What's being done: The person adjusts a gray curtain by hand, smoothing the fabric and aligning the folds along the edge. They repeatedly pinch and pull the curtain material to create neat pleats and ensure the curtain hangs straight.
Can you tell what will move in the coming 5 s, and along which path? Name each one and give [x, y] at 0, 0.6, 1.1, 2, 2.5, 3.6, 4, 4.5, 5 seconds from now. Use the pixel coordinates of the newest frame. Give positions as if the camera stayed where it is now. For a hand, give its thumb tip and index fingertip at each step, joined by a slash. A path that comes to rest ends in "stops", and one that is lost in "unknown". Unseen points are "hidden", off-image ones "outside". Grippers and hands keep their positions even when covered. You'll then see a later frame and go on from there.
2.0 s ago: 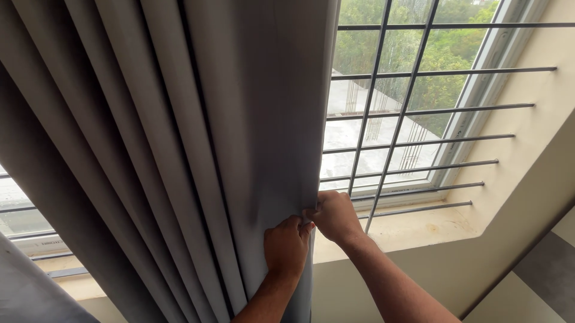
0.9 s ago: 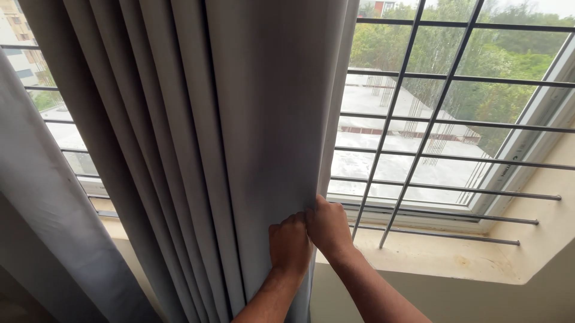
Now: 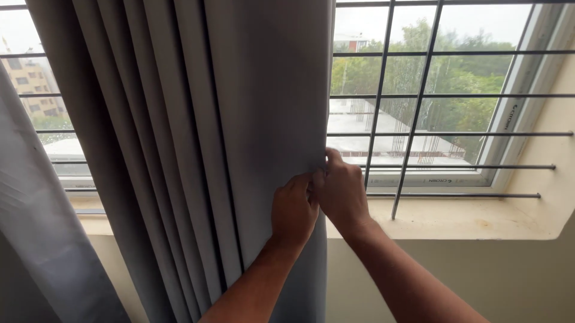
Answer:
gray pleated curtain: [202, 153] [206, 169] [189, 189] [192, 199] [197, 204] [200, 192] [199, 203] [202, 207] [208, 223]
left hand: [318, 186]/[313, 179] [330, 181]/[325, 181] [330, 235]/[320, 229] [327, 253]/[321, 240] [330, 279]/[321, 282] [325, 302]/[321, 295] [331, 310]/[321, 296] [328, 314]/[322, 303] [329, 301]/[326, 300]
right hand: [318, 167]/[322, 150] [324, 156]/[333, 152] [322, 199]/[324, 194] [325, 225]/[330, 225] [325, 232]/[331, 236] [319, 243]/[324, 243] [320, 258]/[322, 261] [323, 259]/[325, 259] [326, 262]/[330, 264]

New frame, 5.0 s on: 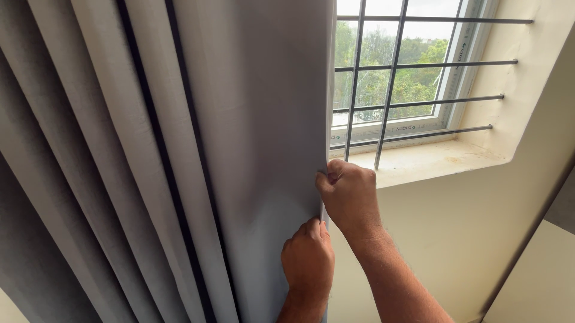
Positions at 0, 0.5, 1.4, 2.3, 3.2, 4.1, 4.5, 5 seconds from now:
gray pleated curtain: [169, 160] [159, 152] [167, 157] [167, 173] [168, 178] [183, 196] [183, 212] [188, 233]
left hand: [323, 225]/[318, 226] [317, 201]/[313, 204] [320, 227]/[313, 227] [320, 240]/[318, 239] [309, 267]/[307, 258] [324, 294]/[310, 280] [321, 288]/[315, 271] [324, 288]/[320, 278]
right hand: [319, 173]/[322, 176] [312, 139]/[321, 114] [316, 180]/[312, 179] [322, 204]/[315, 198] [314, 218]/[308, 210] [312, 252]/[310, 235] [318, 249]/[314, 240] [318, 264]/[315, 256]

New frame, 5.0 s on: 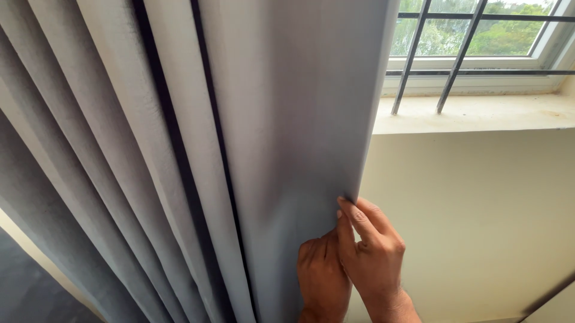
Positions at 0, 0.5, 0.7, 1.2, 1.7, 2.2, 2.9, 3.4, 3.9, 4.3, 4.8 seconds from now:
gray pleated curtain: [196, 153] [205, 160] [203, 158] [209, 164] [207, 168] [207, 177] [208, 175] [192, 165] stops
left hand: [346, 243]/[342, 231] [345, 236]/[340, 227] [343, 237]/[339, 227] [344, 236]/[339, 227] [335, 247]/[326, 246] [326, 244]/[328, 240] [326, 250]/[323, 255] [298, 230]/[291, 208] [257, 209]/[227, 199] [267, 204]/[255, 205] [261, 199]/[249, 195]
right hand: [343, 211]/[341, 200] [349, 213]/[344, 206] [346, 219]/[340, 213] [341, 213]/[347, 212] [341, 209]/[344, 210] [336, 215]/[338, 213] [320, 212]/[330, 204] [331, 219]/[336, 223] [319, 212]/[326, 209] [318, 201]/[321, 200] [318, 192]/[332, 178]

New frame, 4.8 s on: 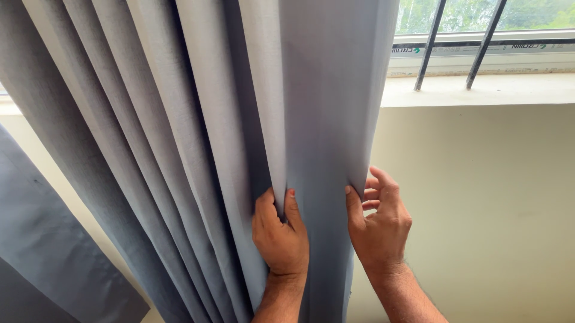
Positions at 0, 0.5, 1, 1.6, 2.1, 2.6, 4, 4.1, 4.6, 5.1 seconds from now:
gray pleated curtain: [217, 151] [218, 147] [215, 145] [216, 154] [220, 154] [218, 157] [205, 117] [196, 108] [199, 108] [190, 104]
left hand: [289, 192]/[277, 188] [315, 191]/[308, 192] [330, 200]/[328, 196] [341, 239]/[336, 248] [352, 266]/[351, 269] [338, 199]/[332, 193] [337, 114]/[335, 123] [337, 81]/[333, 95] [334, 117]/[329, 128] [337, 50]/[333, 51]
right hand: [352, 187]/[368, 171] [345, 185]/[359, 179] [329, 190]/[333, 184] [342, 189]/[348, 184] [345, 193]/[350, 189] [347, 192]/[351, 186] [335, 194]/[339, 193] [331, 192]/[336, 191] [331, 197]/[334, 195] [332, 198]/[335, 199]

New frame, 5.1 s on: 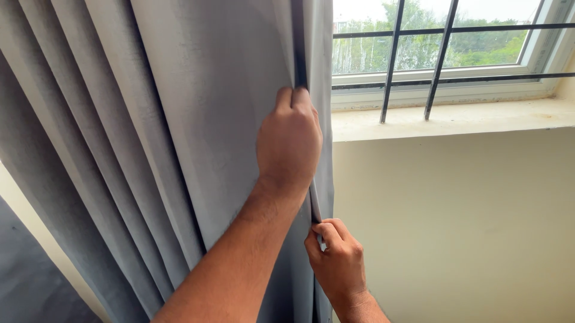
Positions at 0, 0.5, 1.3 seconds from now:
gray pleated curtain: [180, 153] [184, 135] [179, 114]
left hand: [307, 103]/[304, 104] [310, 68]/[302, 65] [310, 11]/[306, 2]
right hand: [314, 228]/[317, 230] [315, 231]/[321, 232] [320, 240]/[325, 242]

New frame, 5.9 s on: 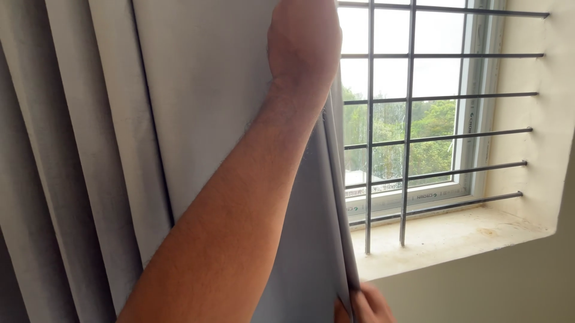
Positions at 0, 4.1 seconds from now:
gray pleated curtain: [175, 161] [170, 30]
right hand: [338, 322]/[349, 306] [305, 48]/[313, 73]

